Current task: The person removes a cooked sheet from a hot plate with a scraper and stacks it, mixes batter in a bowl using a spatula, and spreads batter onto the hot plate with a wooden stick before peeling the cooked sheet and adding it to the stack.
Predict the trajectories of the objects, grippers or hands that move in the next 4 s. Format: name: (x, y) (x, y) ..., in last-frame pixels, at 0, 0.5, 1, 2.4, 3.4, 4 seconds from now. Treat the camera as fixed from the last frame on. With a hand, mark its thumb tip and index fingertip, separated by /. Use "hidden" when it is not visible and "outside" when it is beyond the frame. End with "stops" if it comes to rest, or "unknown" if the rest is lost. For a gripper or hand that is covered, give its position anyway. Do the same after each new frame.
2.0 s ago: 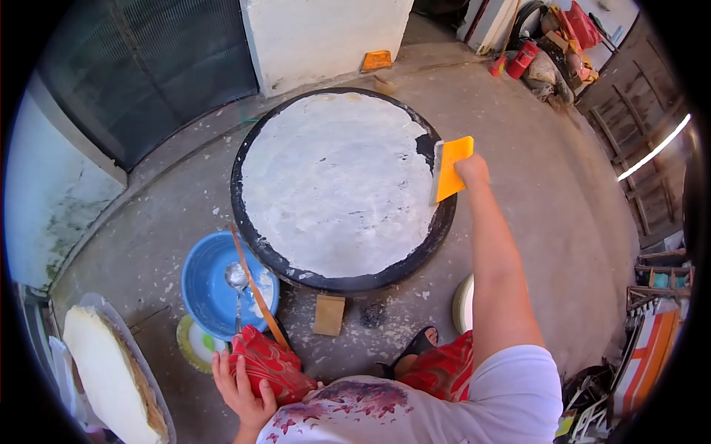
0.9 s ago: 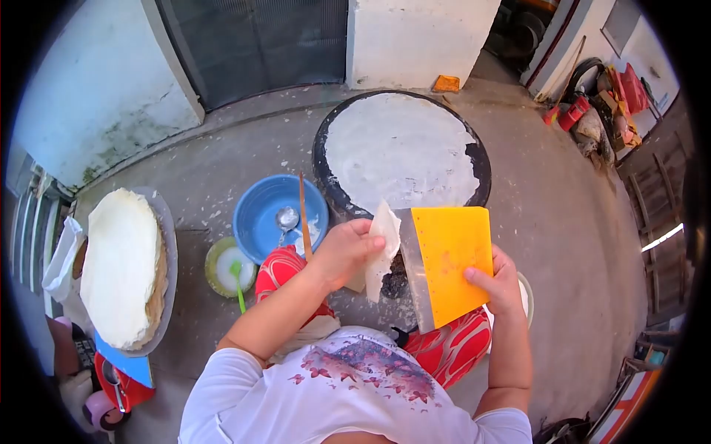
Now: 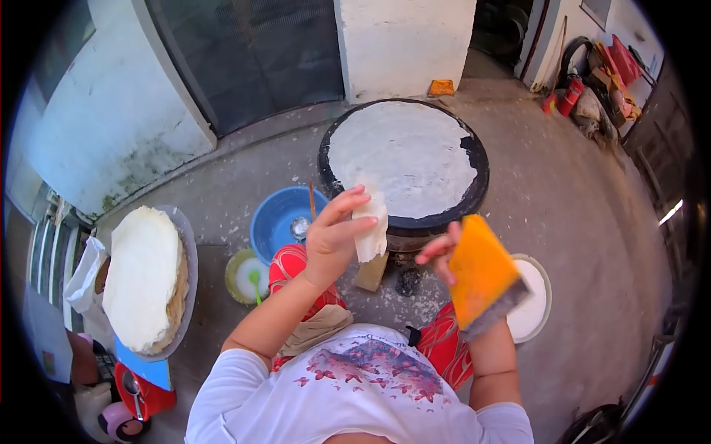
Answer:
yellow scraper with metal blade: (484, 277) (424, 264) (403, 287) (420, 274) (492, 208) (467, 125)
small torn scrap of cooked sheet: (370, 222) (400, 226) (397, 228) (385, 222) hidden hidden
left hand: (364, 228)/(374, 222) (390, 253)/(395, 249) (392, 239)/(391, 227) (381, 231)/(376, 213) (306, 251)/(296, 225) (308, 220)/(296, 206)
right hand: (466, 230)/(431, 236) (411, 233)/(404, 236) (410, 234)/(402, 228) (424, 230)/(424, 218) (496, 209)/(503, 202) (478, 122)/(486, 111)

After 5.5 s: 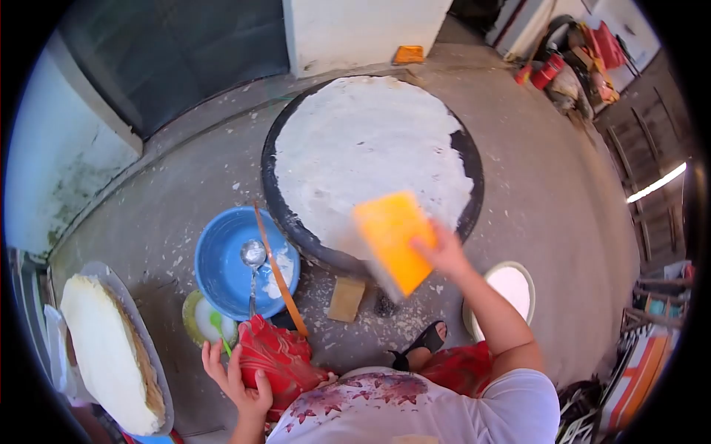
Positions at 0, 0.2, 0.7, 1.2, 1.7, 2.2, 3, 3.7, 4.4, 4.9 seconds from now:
yellow scraper with metal blade: (394, 243) (495, 208) (413, 276) (411, 315) (391, 240) (411, 199) (459, 292) (346, 183) (118, 404) (208, 333)
large round thin cooked sheet: (367, 163) (367, 163) (367, 163) (374, 164) (377, 151) (395, 136) (364, 193) (184, 189) (72, 377) (108, 367)
left hand: (259, 373)/(238, 351) (263, 373)/(245, 352) (293, 349)/(277, 328) (337, 261)/(353, 239) (359, 197)/(358, 194) (394, 153)/(396, 148) (296, 243)/(290, 243) (22, 248)/(24, 233) unknown
right hand: (417, 245)/(423, 230) (498, 212)/(508, 207) (418, 281)/(435, 269) (428, 317)/(435, 298) (399, 260)/(395, 248) (428, 222)/(424, 209) (480, 307)/(468, 279) (359, 85)/(396, 29) (79, 362)/(63, 357) (167, 289)/(147, 261)

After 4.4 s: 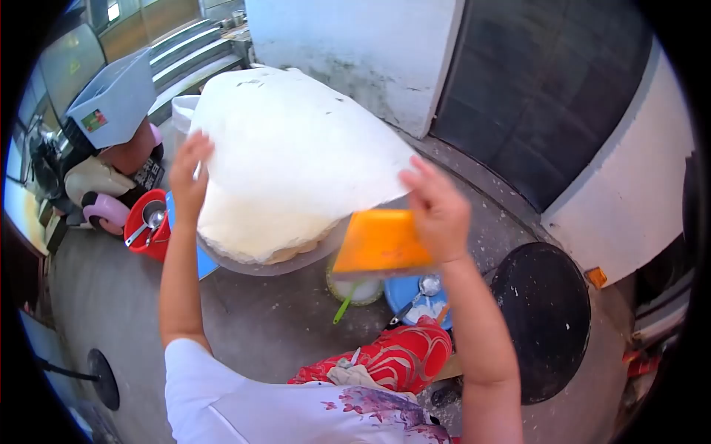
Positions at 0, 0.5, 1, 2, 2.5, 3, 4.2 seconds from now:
yellow scraper with metal blade: (383, 244) (441, 294) (501, 311) (495, 331) (493, 340) (500, 331) (490, 345)
large round thin cooked sheet: (294, 150) (270, 185) stops
left hand: (204, 163)/(212, 145) (211, 236)/(215, 230) (244, 236)/(243, 221) (286, 223)/(279, 224) (281, 242)/(279, 242) (280, 245)/(277, 245) unknown
right hand: (413, 193)/(411, 170) (466, 253)/(478, 230) (509, 289)/(503, 287) (504, 310)/(496, 307) (503, 320)/(495, 316) (503, 322)/(491, 322) (489, 333)/(480, 332)

